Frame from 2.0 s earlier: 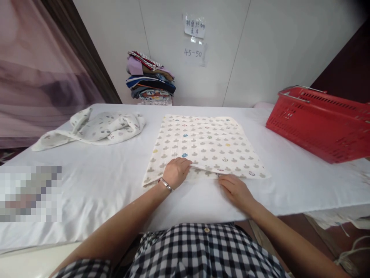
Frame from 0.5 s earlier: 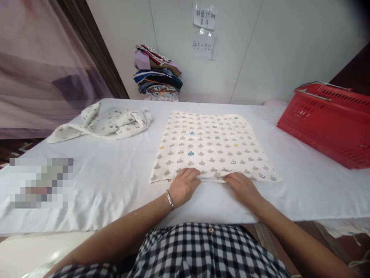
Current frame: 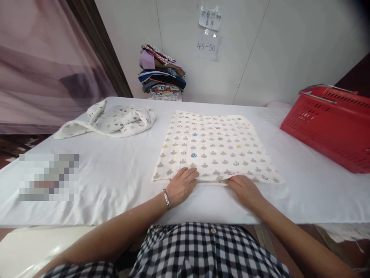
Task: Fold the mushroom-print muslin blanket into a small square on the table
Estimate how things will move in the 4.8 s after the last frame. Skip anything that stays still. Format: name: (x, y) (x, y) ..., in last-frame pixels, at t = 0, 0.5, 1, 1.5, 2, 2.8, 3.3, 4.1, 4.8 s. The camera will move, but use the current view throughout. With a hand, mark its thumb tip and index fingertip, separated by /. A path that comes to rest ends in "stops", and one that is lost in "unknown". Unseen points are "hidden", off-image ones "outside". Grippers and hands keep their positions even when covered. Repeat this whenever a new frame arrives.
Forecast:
left hand: (194, 181)/(195, 184) (194, 182)/(197, 185) (192, 183)/(196, 183) (192, 187)/(192, 189) (185, 185)/(187, 186) (170, 183)/(175, 181) (171, 183)/(175, 179) (171, 186)/(173, 181) (171, 186)/(173, 181)
right hand: (234, 185)/(227, 183) (226, 188)/(219, 182) (216, 182)/(209, 178) (216, 186)/(209, 184) (217, 186)/(209, 184) (236, 186)/(228, 180) (283, 184)/(276, 177) (286, 175)/(279, 171) (277, 177)/(278, 174)

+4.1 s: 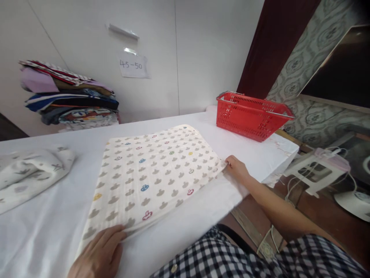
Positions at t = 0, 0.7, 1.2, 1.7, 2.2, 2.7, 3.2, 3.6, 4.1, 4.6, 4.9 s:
mushroom-print muslin blanket: (159, 165) (158, 165) (160, 166) (159, 165) (160, 167) (160, 165) (160, 160) (160, 161) (161, 158) stops
left hand: (120, 246)/(124, 236) (121, 247)/(125, 236) (122, 246)/(127, 235) (122, 247)/(127, 235) (125, 245)/(124, 240) (190, 176)/(188, 165) (187, 166)/(182, 157) (196, 161)/(192, 153) (212, 186)/(207, 178) (195, 177)/(198, 180) (195, 184)/(200, 187)
right hand: (230, 164)/(225, 163) (226, 168)/(226, 166) (226, 167)/(229, 168) (225, 168)/(227, 169) (226, 167)/(229, 166) (226, 167)/(228, 168) (228, 168)/(228, 170) (231, 166)/(231, 167) (231, 166)/(231, 166) (228, 161)/(227, 160) (229, 169)/(230, 169)

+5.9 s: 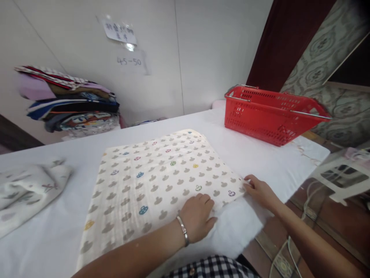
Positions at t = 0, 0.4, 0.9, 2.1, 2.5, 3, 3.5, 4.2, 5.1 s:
mushroom-print muslin blanket: (160, 175) (161, 176) (161, 176) (165, 176) (165, 176) (167, 176) (169, 177) (167, 174) (164, 181)
left hand: (215, 218)/(215, 206) (222, 202)/(220, 179) (194, 174)/(190, 162) (173, 158)/(168, 151) (152, 150)/(144, 145) (134, 152)/(125, 148) (125, 153)/(115, 150) (114, 157)/(109, 154) (116, 227)/(115, 209)
right hand: (246, 185)/(245, 182) (244, 184)/(243, 183) (245, 184)/(243, 181) (189, 141)/(191, 135) (181, 144)/(182, 138) (172, 141)/(172, 136) (181, 136)/(183, 131) (192, 143)/(192, 136) (223, 167)/(221, 159)

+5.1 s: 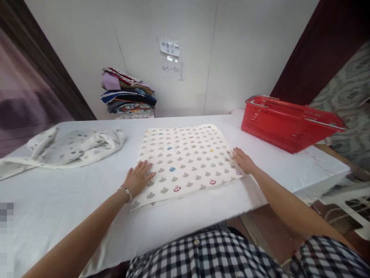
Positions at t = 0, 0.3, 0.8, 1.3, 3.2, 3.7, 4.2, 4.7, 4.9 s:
left hand: (153, 174)/(151, 165) (153, 208)/(154, 191) (136, 211)/(149, 193) (130, 213)/(146, 201) (153, 132)/(151, 131) (151, 133)/(149, 131) (160, 135)/(159, 131) stops
right hand: (234, 155)/(233, 151) (249, 164)/(248, 164) (245, 165)/(248, 167) (248, 167)/(250, 170) unknown

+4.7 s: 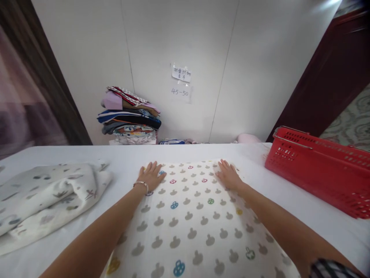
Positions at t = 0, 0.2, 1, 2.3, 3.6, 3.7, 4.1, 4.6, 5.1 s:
mushroom-print muslin blanket: (199, 209) (199, 210) (201, 209) (203, 221) (199, 213) (206, 227) (210, 233) stops
right hand: (218, 173)/(219, 164) (220, 165)/(223, 160) (224, 172)/(226, 165) (297, 254)/(288, 232) (317, 258)/(310, 249) (317, 259)/(309, 248) (327, 265)/(309, 241) (333, 269)/(314, 254) (328, 270)/(304, 248)

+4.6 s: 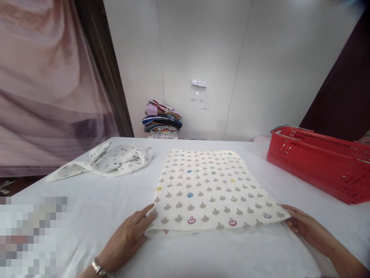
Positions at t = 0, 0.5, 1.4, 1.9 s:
left hand: (140, 231)/(156, 216) (143, 226)/(162, 218) (169, 211)/(172, 198) (169, 210)/(172, 197)
right hand: (288, 211)/(281, 207) (284, 211)/(276, 205) (267, 201)/(264, 197) (252, 201)/(251, 193)

